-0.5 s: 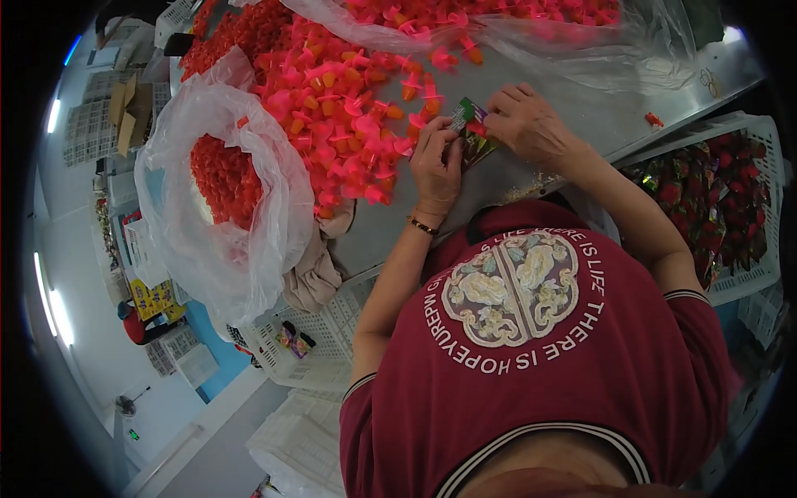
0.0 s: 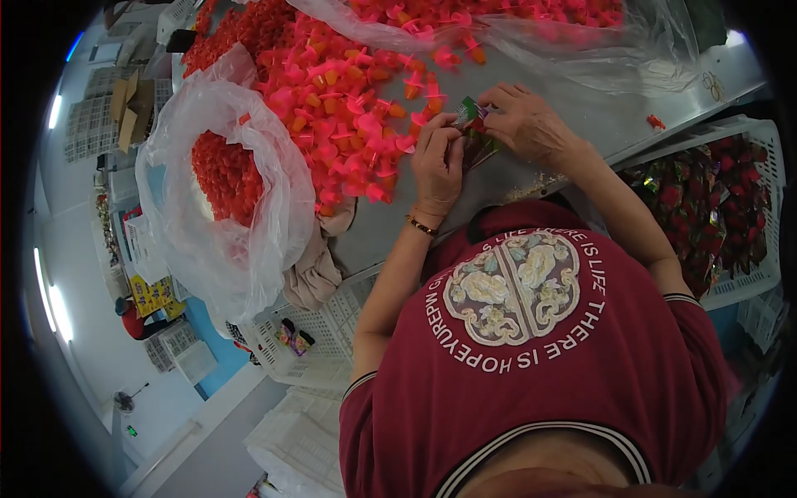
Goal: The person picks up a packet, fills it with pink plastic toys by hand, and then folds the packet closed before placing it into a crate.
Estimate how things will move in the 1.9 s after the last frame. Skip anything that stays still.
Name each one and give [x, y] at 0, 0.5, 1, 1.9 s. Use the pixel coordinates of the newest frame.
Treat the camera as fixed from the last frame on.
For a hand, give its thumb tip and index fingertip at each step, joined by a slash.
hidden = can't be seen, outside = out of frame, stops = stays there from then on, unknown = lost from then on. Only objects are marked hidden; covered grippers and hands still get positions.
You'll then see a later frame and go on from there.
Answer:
left hand: [459, 136]/[456, 133] [454, 128]/[449, 126] [452, 115]/[457, 107] [431, 116]/[433, 116]
right hand: [492, 131]/[492, 126] [474, 132]/[472, 125] [481, 124]/[469, 116] [475, 120]/[480, 105]

